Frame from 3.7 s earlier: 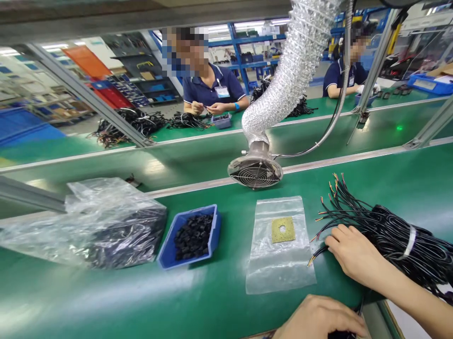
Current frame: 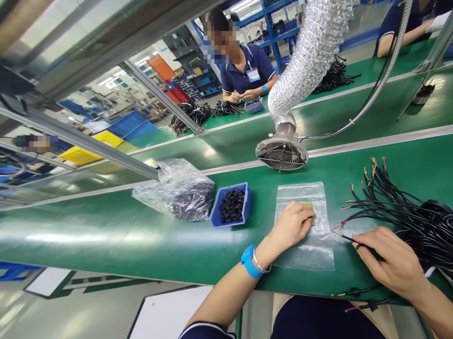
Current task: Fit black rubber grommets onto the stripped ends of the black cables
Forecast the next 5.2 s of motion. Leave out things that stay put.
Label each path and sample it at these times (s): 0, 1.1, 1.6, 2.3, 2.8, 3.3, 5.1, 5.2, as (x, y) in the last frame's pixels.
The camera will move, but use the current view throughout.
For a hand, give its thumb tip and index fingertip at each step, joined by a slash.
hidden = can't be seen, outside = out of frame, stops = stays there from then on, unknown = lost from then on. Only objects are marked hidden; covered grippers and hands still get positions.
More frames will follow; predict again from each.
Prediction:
black rubber grommet: (311, 219) (331, 225) (329, 225) (329, 226) (329, 227) (341, 236) hidden (353, 248)
left hand: (310, 219)/(316, 216) (335, 229)/(333, 221) (328, 228)/(330, 221) (327, 229)/(331, 222) (327, 228)/(332, 222) (338, 238)/(342, 233) (342, 261)/(337, 232) (358, 264)/(351, 247)
right hand: (359, 246)/(353, 242) (365, 242)/(362, 241) (365, 241)/(362, 242) stops

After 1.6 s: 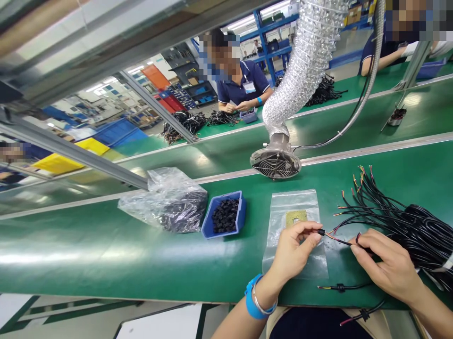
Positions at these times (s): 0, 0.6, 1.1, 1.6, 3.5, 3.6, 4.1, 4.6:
black cable with stripped ends: (352, 245) (353, 246) (352, 245) (349, 245) hidden (354, 256) (357, 257) (359, 260)
black rubber grommet: (321, 232) (322, 232) (321, 233) (333, 242) hidden (345, 254) (348, 256) (352, 259)
left hand: (321, 235)/(322, 228) (320, 235)/(324, 229) (319, 234)/(324, 228) (330, 244)/(334, 239) (334, 267)/(329, 238) (349, 268)/(343, 252) (356, 264)/(350, 251) (359, 265)/(358, 258)

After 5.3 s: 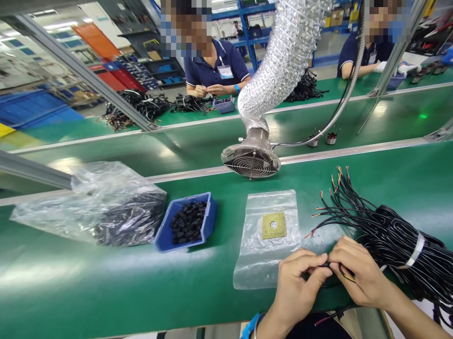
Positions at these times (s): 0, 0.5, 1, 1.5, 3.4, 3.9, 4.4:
black cable with stripped ends: (332, 286) (332, 286) (332, 286) (332, 286) hidden hidden (316, 268)
black cable with stripped ends: (335, 266) (334, 262) (335, 262) (333, 261) (325, 276) (326, 274) (328, 271)
black rubber grommet: (328, 264) (325, 260) (327, 262) (324, 262) hidden hidden (320, 271)
left hand: (330, 270)/(330, 262) (329, 266)/(328, 259) (328, 274)/(319, 246) (314, 254)/(307, 244) (321, 292)/(321, 265) unknown
right hand: (335, 264)/(333, 271) (333, 260)/(327, 263) (335, 259)/(332, 265) (332, 260)/(329, 263) unknown

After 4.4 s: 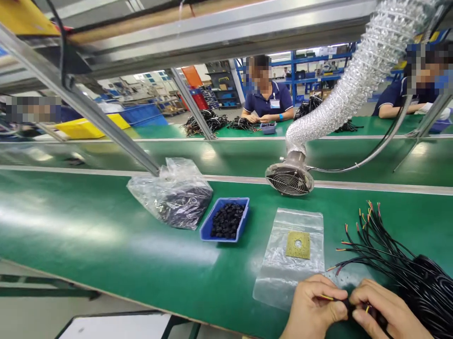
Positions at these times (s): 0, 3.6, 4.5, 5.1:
black cable with stripped ends: (343, 303) (343, 283) (348, 286) (362, 298)
black cable with stripped ends: (358, 308) (357, 292) (366, 294) (380, 304)
black rubber grommet: (349, 305) (350, 287) (353, 286) (367, 289)
left hand: (346, 313)/(344, 298) (351, 284)/(350, 279) (348, 282)/(339, 271) (363, 300)/(354, 287)

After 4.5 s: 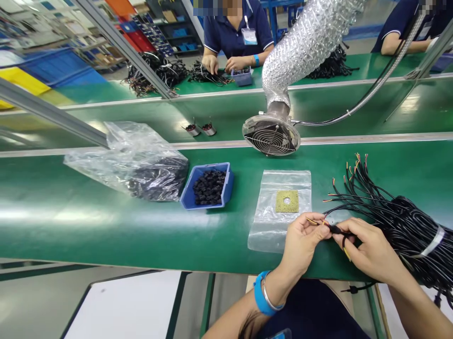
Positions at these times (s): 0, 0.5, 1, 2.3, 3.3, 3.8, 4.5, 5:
black cable with stripped ends: (331, 231) (343, 238) (332, 237) hidden hidden hidden hidden hidden
black cable with stripped ends: (347, 234) (358, 240) (346, 240) hidden (347, 249) hidden hidden hidden
black rubber grommet: (335, 230) (348, 230) (336, 233) hidden (341, 247) hidden hidden hidden
black cable with stripped ends: hidden hidden hidden hidden hidden hidden (341, 241) (330, 249)
left hand: (331, 228)/(323, 219) (344, 240)/(336, 231) (338, 243)/(333, 227) unknown
right hand: (338, 235)/(337, 240) (342, 234)/(352, 249) (338, 236)/(342, 250) (332, 237)/(333, 233) (330, 243)/(328, 243) unknown

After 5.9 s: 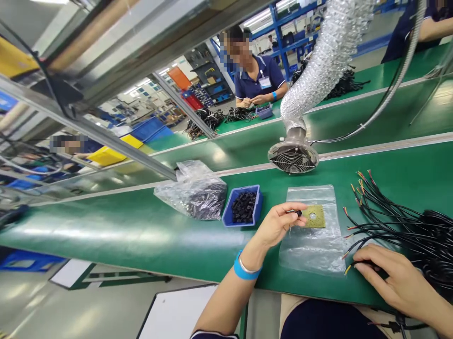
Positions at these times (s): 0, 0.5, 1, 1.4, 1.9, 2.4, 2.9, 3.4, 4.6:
black cable with stripped ends: (362, 262) (362, 260) (371, 259) (365, 245) (364, 255) (367, 263) (366, 259) (366, 265) (388, 310)
black rubber grommet: (299, 214) (319, 216) (323, 223) (338, 240) (351, 251) (357, 260) (356, 256) (358, 263) hidden
left hand: (303, 216)/(303, 209) (317, 219)/(323, 216) (320, 225)/(323, 223) (342, 238)/(335, 238) (355, 255)/(350, 250) (361, 264)/(360, 259) (359, 260)/(356, 256) (364, 268)/(362, 265) outside/(395, 312)
right hand: (360, 265)/(354, 263) (361, 264)/(354, 264) (365, 262)/(361, 259) (367, 249)/(366, 249) (366, 255)/(361, 256) (368, 263)/(366, 271) (366, 257)/(365, 266) (367, 262)/(364, 269) (385, 271)/(378, 268)

